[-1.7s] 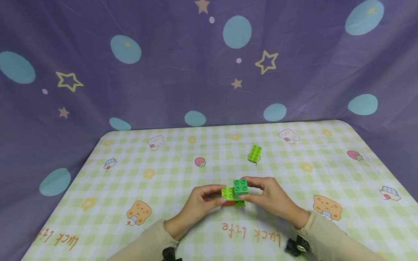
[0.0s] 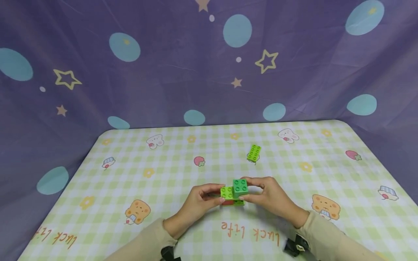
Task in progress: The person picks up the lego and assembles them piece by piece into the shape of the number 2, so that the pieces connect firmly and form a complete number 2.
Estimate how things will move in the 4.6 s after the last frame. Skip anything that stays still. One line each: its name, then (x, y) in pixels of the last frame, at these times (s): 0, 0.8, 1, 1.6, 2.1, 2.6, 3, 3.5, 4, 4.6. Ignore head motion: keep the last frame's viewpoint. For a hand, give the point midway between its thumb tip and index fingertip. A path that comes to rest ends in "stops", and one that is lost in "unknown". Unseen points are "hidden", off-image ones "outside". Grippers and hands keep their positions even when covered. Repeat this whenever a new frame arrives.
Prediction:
right hand: (233, 189) (233, 191) (233, 190) (234, 190) (236, 191) (249, 167) (250, 151) stops

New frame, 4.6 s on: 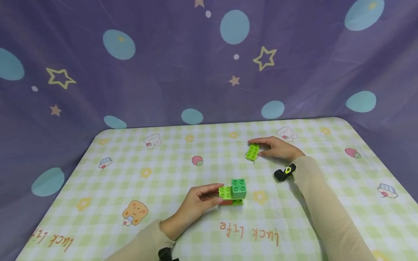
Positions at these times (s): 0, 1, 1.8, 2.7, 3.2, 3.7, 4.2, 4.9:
lime green flat lego plate: (253, 152) (249, 152) (242, 157) (231, 182) stops
right hand: (249, 149) (247, 152) (244, 158) (233, 182) (234, 185) stops

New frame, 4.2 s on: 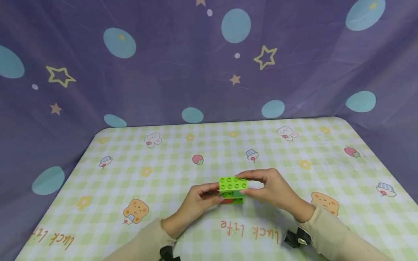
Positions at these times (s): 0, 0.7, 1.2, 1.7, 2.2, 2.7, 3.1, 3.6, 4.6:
green and red lego assembly: (232, 196) (232, 196) (232, 196) (232, 196) (232, 196) (232, 196) (231, 193) (231, 188) (232, 177)
lime green flat lego plate: (233, 183) (233, 183) (233, 184) (233, 183) (233, 183) (233, 183) (232, 176) (232, 167) (232, 155)
left hand: (219, 192) (219, 192) (219, 192) (219, 192) (219, 192) (218, 193) (217, 189) (217, 185) (218, 174)
right hand: (233, 184) (233, 185) (233, 184) (233, 184) (234, 183) (239, 188) (237, 185) (238, 179) (237, 171)

